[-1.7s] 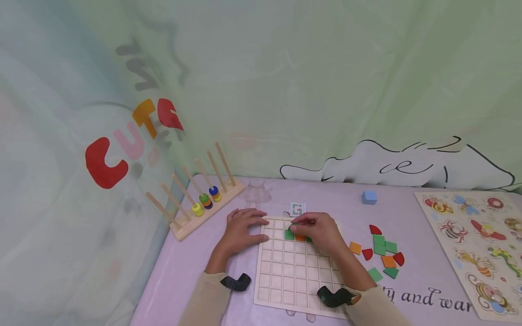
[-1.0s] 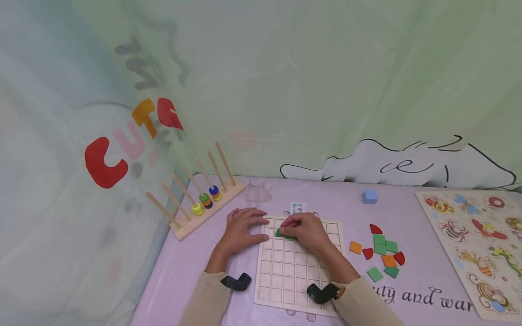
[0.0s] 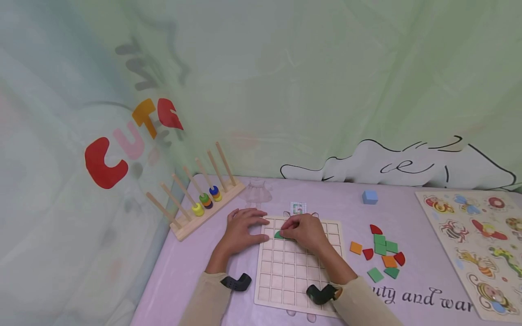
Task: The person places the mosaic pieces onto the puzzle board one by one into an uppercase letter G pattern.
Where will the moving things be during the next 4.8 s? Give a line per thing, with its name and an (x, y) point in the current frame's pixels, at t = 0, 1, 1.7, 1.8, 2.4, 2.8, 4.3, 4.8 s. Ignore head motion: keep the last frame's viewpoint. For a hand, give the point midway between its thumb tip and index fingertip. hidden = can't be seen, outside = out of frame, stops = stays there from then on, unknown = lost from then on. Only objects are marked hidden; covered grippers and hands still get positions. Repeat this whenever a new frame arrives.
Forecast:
green square tile: (380, 240) (380, 240) (380, 240) (380, 240) (380, 240) (380, 240) (373, 236) (347, 230)
right hand: (294, 232) (297, 229) (355, 227) (365, 228) (392, 237) (393, 241) (383, 232) (357, 227)

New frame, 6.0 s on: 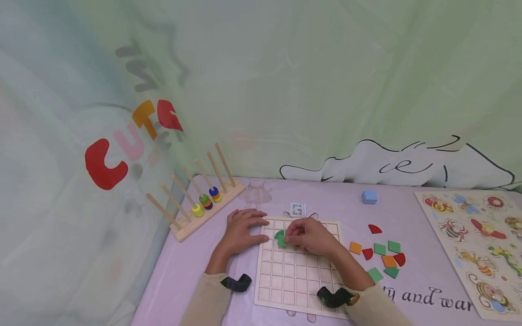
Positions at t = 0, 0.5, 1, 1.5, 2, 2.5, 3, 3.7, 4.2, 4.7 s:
right hand: (298, 238) (295, 238) (295, 241) (294, 242) (295, 243) (295, 243) (295, 243) (310, 241) (349, 237) (366, 243)

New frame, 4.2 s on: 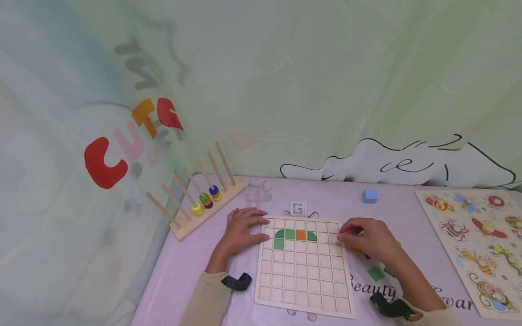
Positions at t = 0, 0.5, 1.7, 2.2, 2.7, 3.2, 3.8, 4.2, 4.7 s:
orange square tile: (356, 249) (355, 246) (356, 247) (356, 247) (358, 246) (359, 242) (334, 237) (309, 240) (284, 250)
right hand: (349, 236) (366, 243) (369, 245) (371, 245) (372, 245) (372, 241) (346, 235) (321, 237) (297, 247)

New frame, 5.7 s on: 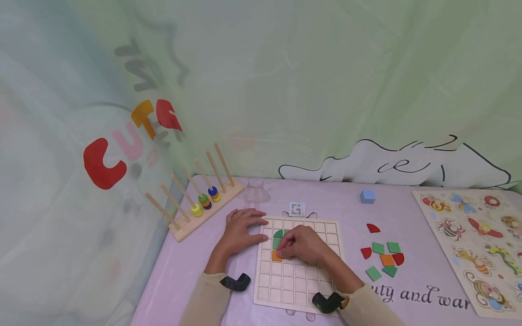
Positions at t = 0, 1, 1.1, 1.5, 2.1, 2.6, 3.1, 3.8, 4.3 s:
right hand: (290, 252) (292, 253) (292, 254) (292, 254) (299, 250) (334, 241) (374, 236) (389, 244) (388, 246)

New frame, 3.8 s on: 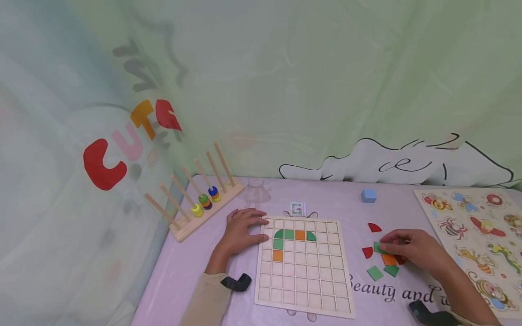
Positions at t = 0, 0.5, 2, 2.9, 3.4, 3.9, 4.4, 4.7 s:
green square tile: (378, 248) (379, 247) (371, 243) (324, 245) (303, 249) (288, 258) (279, 260) (279, 262)
right hand: (390, 244) (389, 245) (383, 243) (336, 243) (316, 247) (300, 254) (292, 258) (292, 258)

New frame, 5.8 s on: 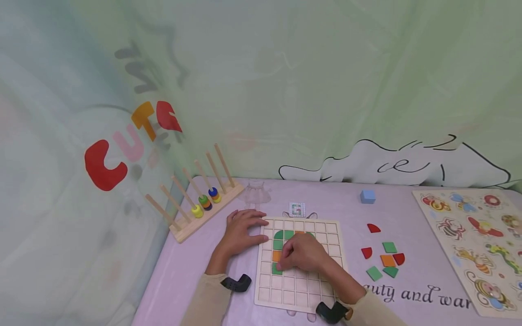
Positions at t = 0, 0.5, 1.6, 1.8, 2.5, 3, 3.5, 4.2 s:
right hand: (292, 265) (292, 265) (298, 263) (307, 258) (363, 242) (388, 248) (400, 251) (406, 256)

